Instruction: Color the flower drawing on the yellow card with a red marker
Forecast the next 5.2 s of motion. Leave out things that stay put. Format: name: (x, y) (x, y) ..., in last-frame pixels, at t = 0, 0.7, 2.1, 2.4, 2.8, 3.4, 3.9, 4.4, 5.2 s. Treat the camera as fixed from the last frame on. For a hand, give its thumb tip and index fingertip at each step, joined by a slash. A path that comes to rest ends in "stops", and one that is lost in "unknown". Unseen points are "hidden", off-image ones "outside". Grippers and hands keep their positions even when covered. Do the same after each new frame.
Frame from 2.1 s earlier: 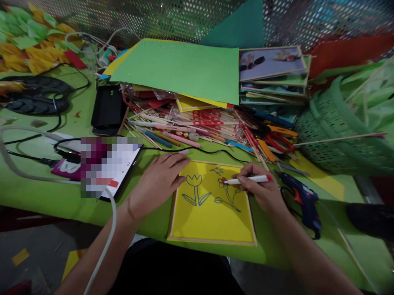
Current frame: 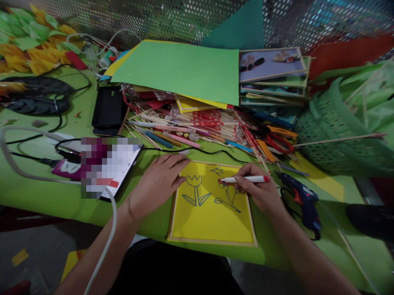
white marker with red tip and end: (245, 179) (247, 180) (245, 180) (246, 181) (247, 180) (247, 180) (249, 179) (249, 180) (267, 177)
right hand: (234, 176)/(238, 179) (235, 177)/(239, 179) (235, 177)/(238, 181) (235, 177)/(239, 180) (236, 177)/(239, 180) (236, 177)/(240, 180) (237, 176)/(241, 179) (238, 176)/(242, 179) (253, 174)/(253, 170)

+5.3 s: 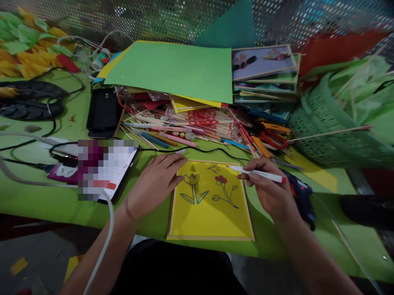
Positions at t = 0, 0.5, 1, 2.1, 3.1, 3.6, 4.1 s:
white marker with red tip and end: (263, 175) (249, 185) stops
right hand: (249, 174)/(249, 169) (237, 183)/(242, 184) (236, 183)/(240, 185) (233, 183)/(238, 185) (232, 185)/(235, 186) (233, 186)/(237, 188) (235, 186)/(239, 188)

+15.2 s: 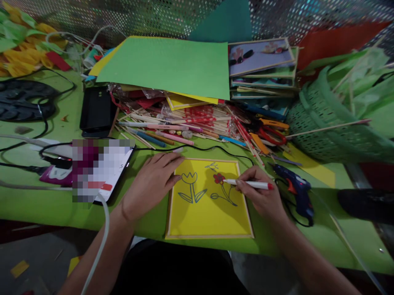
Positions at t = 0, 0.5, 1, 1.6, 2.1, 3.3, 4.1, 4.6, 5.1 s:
white marker with red tip and end: (248, 184) (249, 185) (249, 186) (247, 185) (247, 185) (248, 184) (264, 178) (255, 182) (255, 181)
right hand: (236, 181)/(241, 183) (237, 182)/(242, 185) (236, 183)/(240, 186) (235, 183)/(239, 184) (236, 183)/(240, 185) (236, 181)/(240, 183) (252, 173)/(256, 175) (243, 179)/(247, 180) (246, 179)/(247, 178)

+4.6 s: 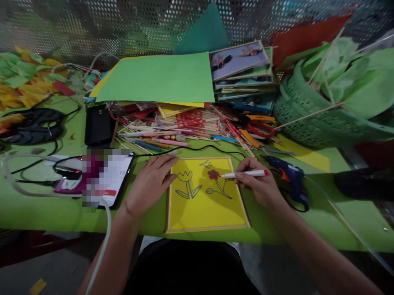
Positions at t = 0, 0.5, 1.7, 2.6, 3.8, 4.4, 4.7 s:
left hand: (175, 173)/(179, 160) (174, 175)/(178, 161) (175, 216)/(182, 205) (178, 215)/(182, 200) stops

